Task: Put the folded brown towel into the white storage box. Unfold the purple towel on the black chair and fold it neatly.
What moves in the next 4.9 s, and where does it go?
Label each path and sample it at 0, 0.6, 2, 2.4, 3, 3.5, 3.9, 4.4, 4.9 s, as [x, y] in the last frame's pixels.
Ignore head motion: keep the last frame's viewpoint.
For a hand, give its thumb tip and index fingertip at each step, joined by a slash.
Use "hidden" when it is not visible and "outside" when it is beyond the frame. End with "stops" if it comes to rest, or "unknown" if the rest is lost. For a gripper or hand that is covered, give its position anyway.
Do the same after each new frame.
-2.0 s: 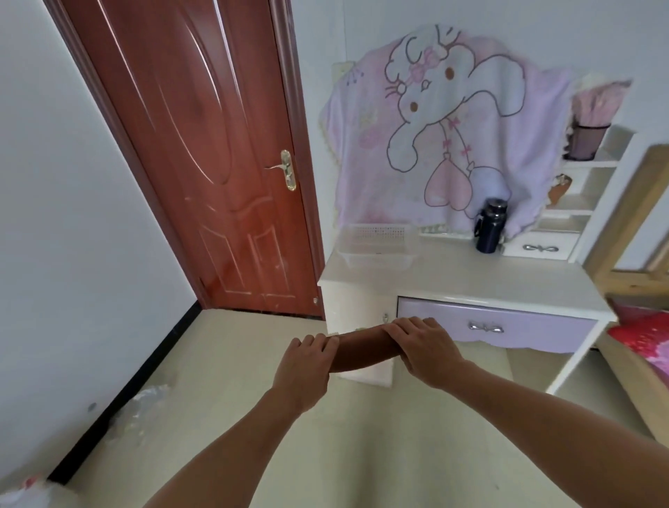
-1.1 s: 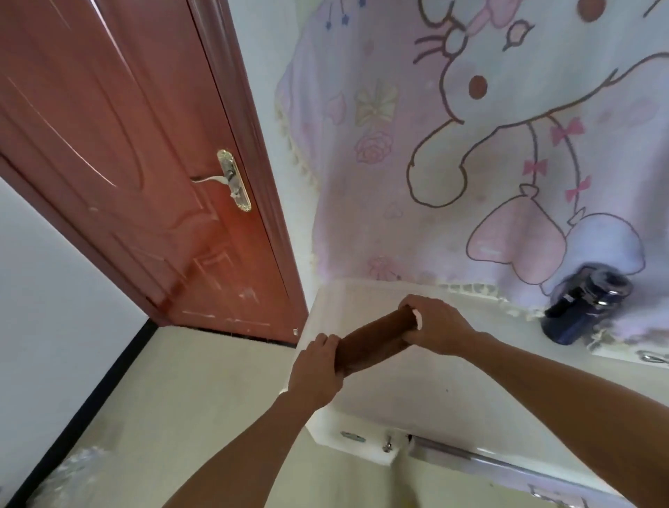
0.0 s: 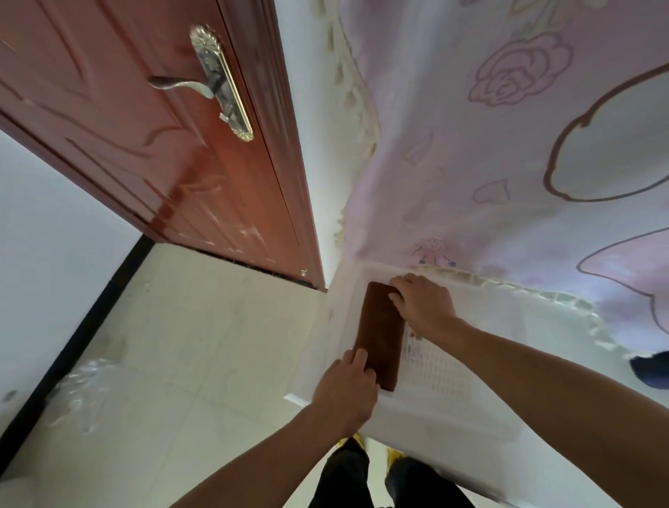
left hand: [379, 378]/[367, 379] [401, 397]/[373, 380] unknown
right hand: [394, 292]/[393, 282] [410, 319]/[377, 305] outside unknown

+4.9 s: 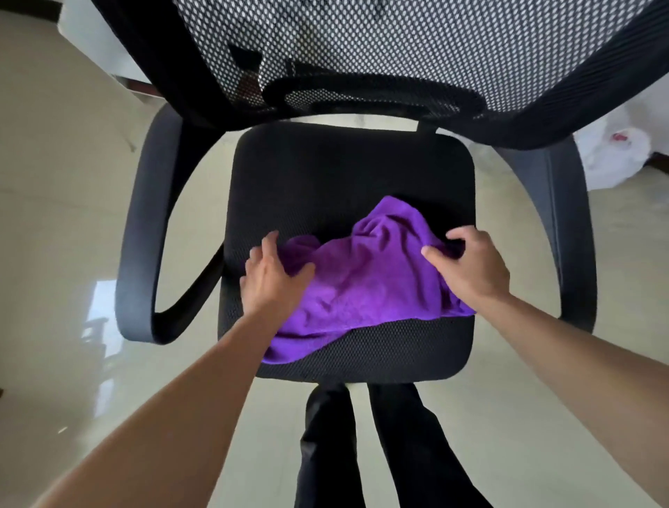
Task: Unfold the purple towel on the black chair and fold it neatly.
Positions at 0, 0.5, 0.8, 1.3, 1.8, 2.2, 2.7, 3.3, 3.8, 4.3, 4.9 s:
purple towel: [361, 281] [340, 277] [333, 274] [356, 301] [353, 301] [364, 272] [363, 260] [360, 264] [354, 263] stops
left hand: [308, 269]/[276, 240] [262, 249]/[246, 218] [290, 295]/[296, 320] [269, 304]/[264, 300] [238, 246]/[243, 249] [237, 185]/[243, 198] [267, 141]/[261, 151] [309, 268]/[308, 263] [268, 255]/[262, 265] [281, 195]/[279, 169] [277, 275]/[273, 295]
right hand: [420, 249]/[441, 240] [402, 325]/[417, 323] [376, 250]/[393, 230] [432, 324]/[442, 324] [370, 219]/[374, 219] [439, 177]/[456, 195] [440, 154]/[443, 172] [406, 251]/[402, 248] [431, 262]/[437, 259] [415, 217]/[415, 185] [452, 264]/[461, 259]

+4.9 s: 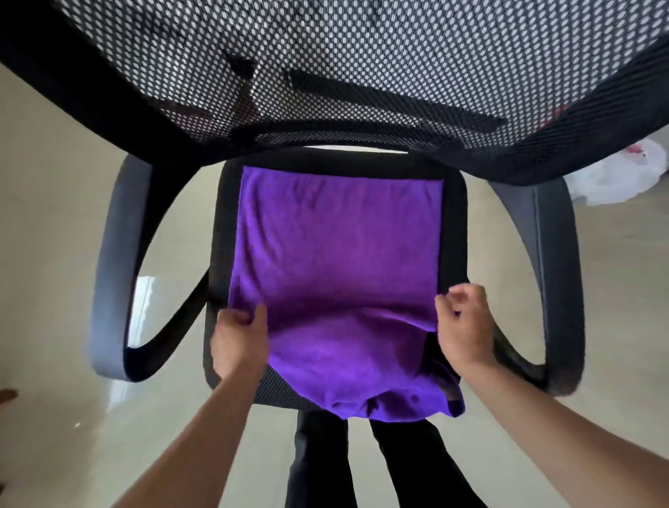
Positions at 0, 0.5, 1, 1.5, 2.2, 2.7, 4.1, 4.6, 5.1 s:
purple towel: [341, 289] [339, 291] [335, 297] [332, 306] [329, 285] [326, 283] [326, 269] [325, 275] [337, 270]
left hand: [260, 304]/[255, 324] [300, 354]/[291, 354] [286, 366]/[288, 358] [267, 384]/[258, 377] [268, 343]/[263, 351] [270, 323]/[279, 308] [244, 276]/[240, 273] [253, 308]/[258, 300] [221, 229]/[220, 239]
right hand: [439, 295]/[449, 291] [410, 340]/[419, 353] [414, 354]/[422, 362] [447, 352]/[448, 380] [394, 340]/[398, 363] [392, 324]/[388, 335] [431, 264]/[424, 267] [361, 289]/[362, 303] [467, 252]/[463, 285]

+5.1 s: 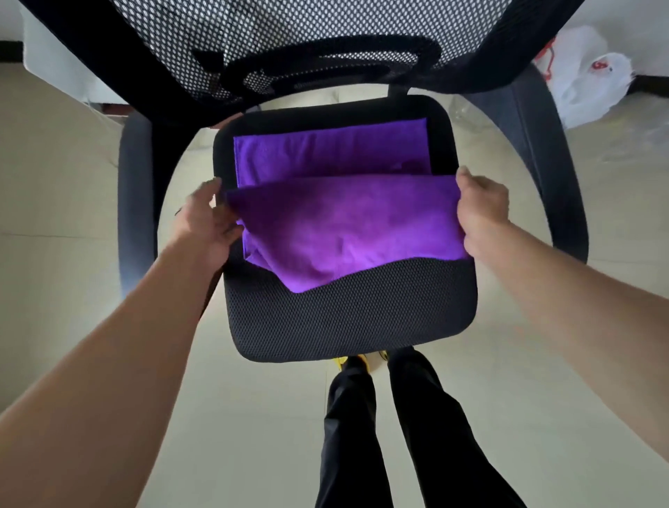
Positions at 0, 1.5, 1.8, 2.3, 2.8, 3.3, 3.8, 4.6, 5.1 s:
purple towel: [343, 204] [373, 351] [379, 418] [381, 420] [371, 373] [348, 288] [344, 242] [341, 233] [341, 233]
left hand: [226, 185]/[227, 194] [263, 466]/[247, 471] outside outside [260, 459]/[251, 462] [227, 242]/[229, 256] [219, 160]/[226, 159] [284, 185]/[288, 178] [263, 287]/[252, 283]
right hand: [461, 165]/[462, 195] [514, 434]/[517, 426] outside outside [524, 414]/[506, 374] [476, 211]/[477, 215] [427, 127]/[432, 140] [403, 147]/[407, 141] [438, 257]/[442, 251]

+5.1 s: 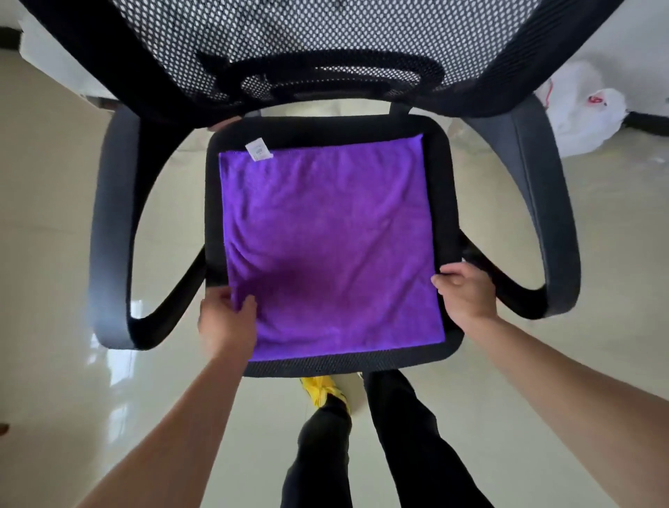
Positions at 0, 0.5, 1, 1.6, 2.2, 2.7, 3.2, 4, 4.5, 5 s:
purple towel: [332, 247] [331, 250] [334, 269] [348, 338] [339, 289] [336, 274] stops
left hand: [248, 298]/[236, 294] [253, 359]/[243, 361] [244, 380]/[232, 385] [234, 466]/[231, 468] [209, 286]/[212, 289] [255, 255]/[265, 246] [226, 282]/[209, 279] [267, 334]/[268, 330] [286, 323]/[283, 281] [291, 337]/[278, 249]
right hand: [430, 278]/[434, 273] [424, 334]/[431, 334] [438, 355]/[444, 357] [470, 420]/[487, 415] [451, 244]/[449, 243] [394, 229]/[392, 216] [430, 242]/[427, 235] [403, 288]/[398, 288] [431, 263]/[442, 255] [403, 250]/[424, 252]

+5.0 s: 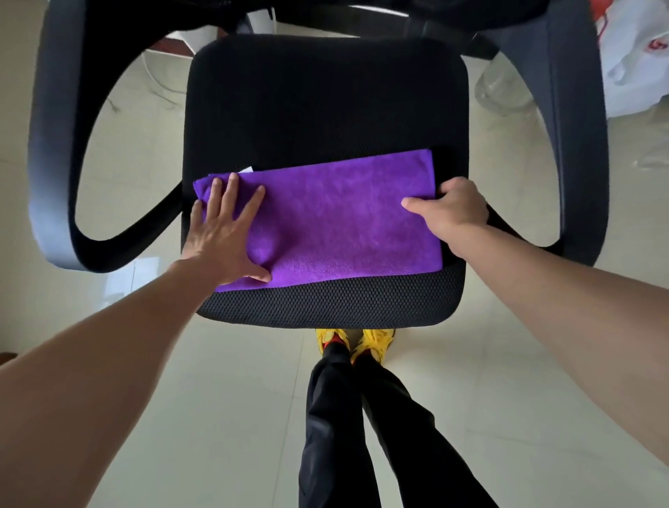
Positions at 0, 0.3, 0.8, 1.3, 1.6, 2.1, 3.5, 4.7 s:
purple towel: [324, 220] [325, 220] [306, 219] [271, 224] [270, 228] [270, 228] [294, 225] [296, 224]
left hand: [268, 284]/[259, 186] [267, 283]/[259, 185] [227, 285]/[207, 218] [163, 291]/[163, 266] [163, 280]/[172, 270] [239, 269]/[227, 192] [253, 131]/[276, 178] [259, 190]/[264, 170]
right hand: [399, 197]/[423, 202] [389, 209]/[409, 209] [354, 176]/[370, 164] [212, 230]/[223, 204] [248, 190]/[240, 182] [292, 158]/[283, 156] [329, 256]/[320, 212] [328, 255]/[345, 278]

